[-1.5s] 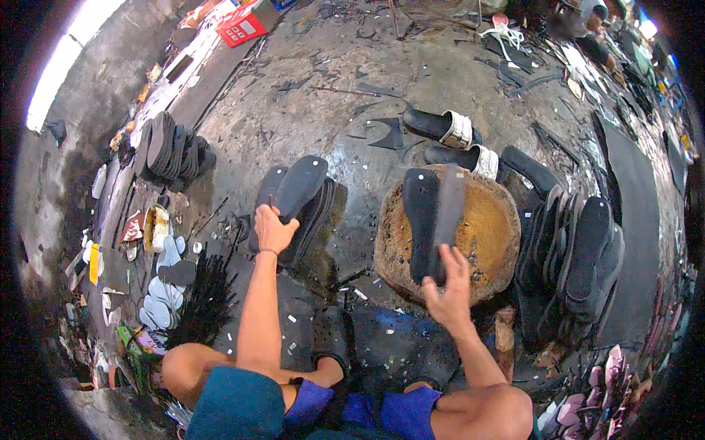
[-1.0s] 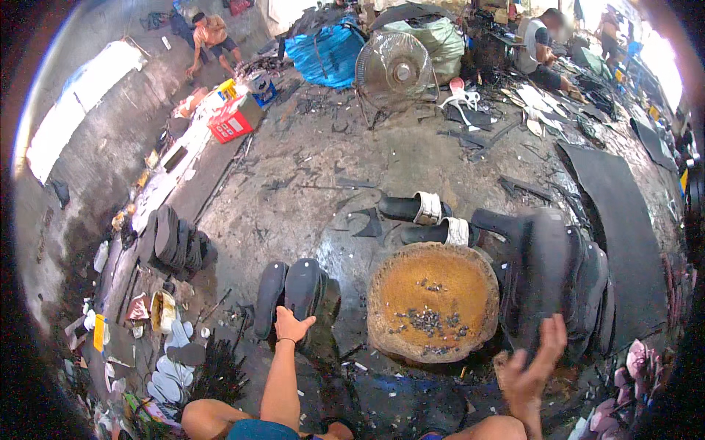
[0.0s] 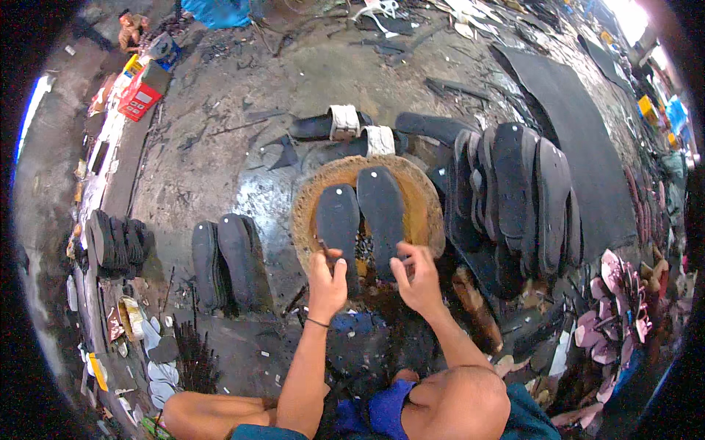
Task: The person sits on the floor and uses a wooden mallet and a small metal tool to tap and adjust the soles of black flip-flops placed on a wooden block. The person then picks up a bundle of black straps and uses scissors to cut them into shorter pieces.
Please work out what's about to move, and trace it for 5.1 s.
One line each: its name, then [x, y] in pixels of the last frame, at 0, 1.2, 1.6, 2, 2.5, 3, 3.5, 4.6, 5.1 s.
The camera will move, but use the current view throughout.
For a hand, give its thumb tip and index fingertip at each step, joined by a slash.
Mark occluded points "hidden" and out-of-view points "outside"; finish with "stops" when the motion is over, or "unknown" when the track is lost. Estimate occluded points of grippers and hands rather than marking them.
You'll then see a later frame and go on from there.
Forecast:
wooden mallet: [476, 308] [453, 286] [522, 231] [369, 211] [417, 212] [457, 168] [411, 200] [445, 240] [580, 302]
small metal punch: [325, 251] [324, 203] [337, 201] [338, 202] [354, 221] [360, 179] [370, 189] [368, 214] [398, 219]
black flip-flop sole: [338, 231] [339, 216] stops
left hand: [345, 259]/[336, 256] [333, 200]/[330, 198] [343, 201]/[337, 198] [342, 201]/[335, 202] [361, 218]/[361, 214] [368, 181]/[364, 180] [378, 189]/[373, 186] [376, 218]/[372, 211] [403, 227]/[399, 216]
right hand: [396, 261]/[404, 245] [442, 346]/[464, 326] [468, 316]/[490, 288] [362, 262]/[370, 256] [404, 253]/[409, 250] [441, 257]/[453, 232] [405, 250]/[407, 248] [421, 290]/[434, 277] [466, 305]/[476, 274]

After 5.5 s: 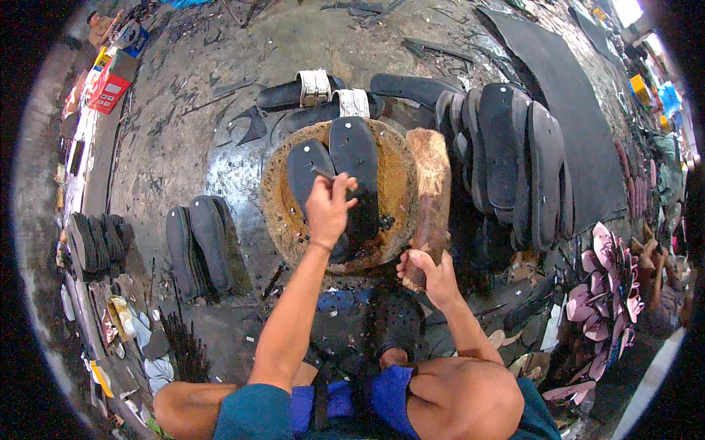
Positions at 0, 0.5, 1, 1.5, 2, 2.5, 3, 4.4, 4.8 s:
wooden mallet: [428, 207] [420, 216] [568, 307] [397, 221] [416, 214] [369, 238] [390, 219] [458, 269] [474, 281]
small metal punch: [328, 176] [330, 189] [358, 192] [319, 212] [315, 211] [328, 233] [343, 256] [299, 214] [221, 227]
left hand: [356, 184]/[354, 186] [341, 189]/[340, 187] [365, 200]/[360, 190] [331, 212]/[337, 212] [329, 211]/[325, 209] [343, 225]/[337, 218] [345, 252]/[347, 246] [299, 211]/[307, 216] [238, 234]/[226, 233]
right hand: [412, 257]/[410, 248] [400, 267]/[406, 258] [435, 281]/[454, 233] [387, 258]/[383, 254] [397, 280]/[401, 269] [400, 301]/[403, 290] [376, 266]/[373, 259] [438, 321]/[451, 306] [373, 239]/[387, 199]

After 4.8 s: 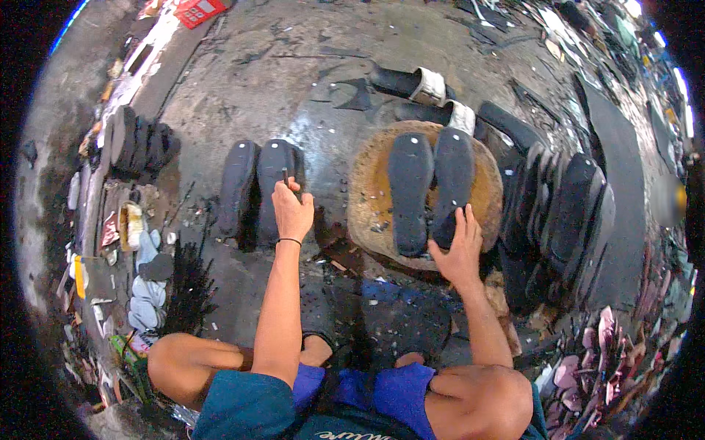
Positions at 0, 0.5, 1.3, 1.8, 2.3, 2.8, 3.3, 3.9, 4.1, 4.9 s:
wooden mallet: [501, 310] [501, 310] [501, 310] [501, 310] [471, 325] [469, 254] [615, 278] [440, 196] [470, 204] [557, 214]
small metal punch: [285, 179] [319, 187] [380, 203] [411, 233] [357, 209] [368, 151] [385, 157] [379, 179] [418, 204] [454, 160]
black flip-flop sole: [453, 187] [448, 188] [554, 209] stops
black flip-flop sole: [410, 192] [444, 191] hidden hidden hidden hidden hidden hidden hidden hidden
black flip-flop sole: [275, 181] [270, 172] [450, 198] stops
black flip-flop sole: [237, 187] [241, 174] [394, 185] [399, 193] stops
left hand: [300, 194]/[288, 188] [285, 201]/[260, 194] [402, 222]/[378, 209] [416, 235]/[417, 225] [352, 198]/[353, 193] [379, 151]/[374, 145] [394, 162]/[389, 155] [390, 175]/[390, 180] [425, 202]/[426, 197] [451, 168]/[445, 165]
right hand: [437, 244]/[463, 213] [438, 255]/[467, 222] [449, 231]/[462, 213] [454, 278]/[449, 281] [456, 365]/[483, 341] [439, 305]/[455, 288] [536, 306]/[569, 273] [420, 229]/[415, 224] [445, 233]/[449, 230] [482, 255]/[493, 240]

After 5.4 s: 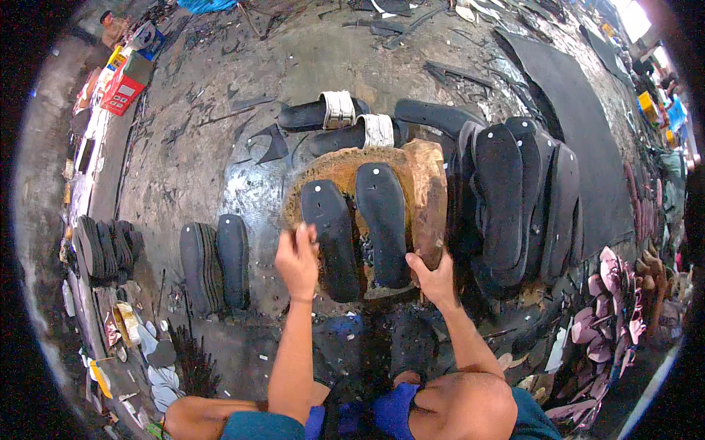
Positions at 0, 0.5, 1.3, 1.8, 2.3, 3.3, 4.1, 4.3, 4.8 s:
wooden mallet: [427, 209] [448, 241] [430, 255] [428, 246] [567, 312] [414, 246] [407, 250] [394, 247] [397, 252]
small metal punch: [368, 195] [356, 216] [390, 221] [347, 244] [356, 219] [320, 239] [327, 232] [338, 265] [309, 242]
left hand: [309, 220]/[314, 223] [366, 219]/[364, 212] [389, 226]/[381, 220] [360, 244]/[360, 236] [366, 228]/[360, 222] [330, 239]/[329, 232] [341, 237]/[336, 240] [340, 257]/[346, 257] [314, 237]/[317, 236]
right hand: [407, 253]/[416, 246] [420, 292]/[424, 283] [417, 318]/[418, 302] [405, 287]/[409, 281] [500, 332]/[516, 276] [393, 299]/[402, 286] [393, 316]/[392, 300] [387, 289]/[382, 282] [390, 306]/[395, 297]

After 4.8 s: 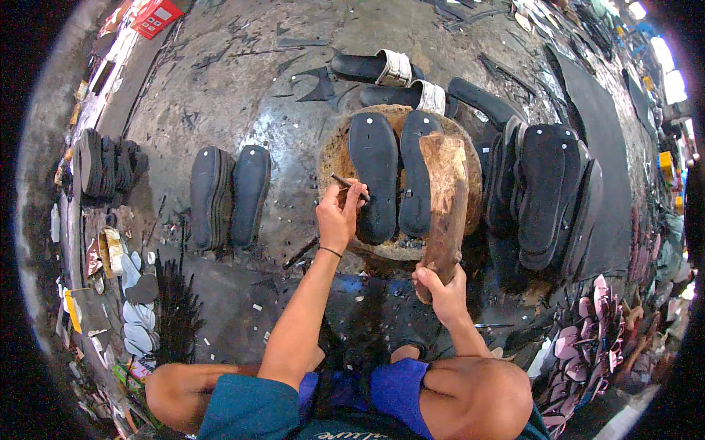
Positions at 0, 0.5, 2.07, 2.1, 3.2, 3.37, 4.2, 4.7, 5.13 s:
wooden mallet: [443, 214] [597, 334] [509, 169] [509, 169] [476, 167] [611, 208] [418, 194] [453, 205] [591, 267]
small metal punch: [349, 187] [371, 189] [335, 207] [324, 201] [357, 139] [357, 142] [350, 207] [362, 187] [372, 190]
black flip-flop sole: [416, 173] [416, 173] [567, 177] [574, 182] [535, 185] stops
black flip-flop sole: [374, 176] [374, 176] [567, 190] [573, 193] hidden hidden hidden hidden hidden
black flip-flop sole: [250, 196] [250, 196] [382, 192] [378, 189] [375, 176] stops
left hand: [357, 182]/[358, 183] [378, 197]/[371, 194] [371, 215]/[346, 209] [366, 209]/[345, 203] [366, 145]/[361, 142] [370, 147]/[363, 143] [358, 204]/[361, 203] [373, 188]/[370, 183] [391, 195]/[383, 189]
right hand: [419, 269]/[424, 262] [498, 322]/[520, 265] [532, 246]/[572, 218] [539, 243]/[578, 217] [436, 255]/[455, 219] [518, 279]/[562, 183] [396, 226]/[403, 218] [424, 252]/[430, 244] [518, 312]/[539, 251]

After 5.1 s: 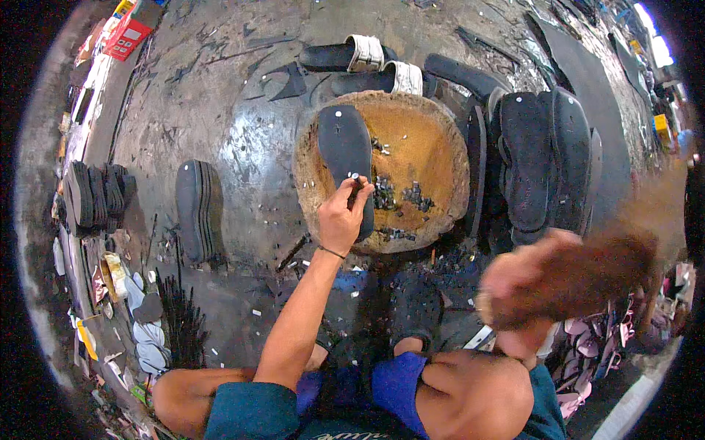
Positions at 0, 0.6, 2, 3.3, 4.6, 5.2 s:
wooden mallet: [595, 264] [422, 198] [474, 275] [447, 284] stops
small metal punch: [355, 183] [334, 194] [310, 172] [287, 172] [290, 210] hidden
black flip-flop sole: [192, 209] [192, 209] [192, 209] [192, 209] [326, 195] [351, 182]
black flip-flop sole: hidden hidden hidden hidden [308, 196] [294, 202]
left hand: [374, 186]/[366, 180] [345, 190]/[349, 188] [321, 167]/[323, 173] [324, 184]/[295, 180] [319, 210]/[313, 215] [305, 214]/[285, 212]
right hand: [513, 311]/[535, 240] [404, 241]/[397, 233] [453, 323]/[464, 308] [427, 146]/[452, 123] [324, 237]/[335, 205] [359, 220]/[374, 190]

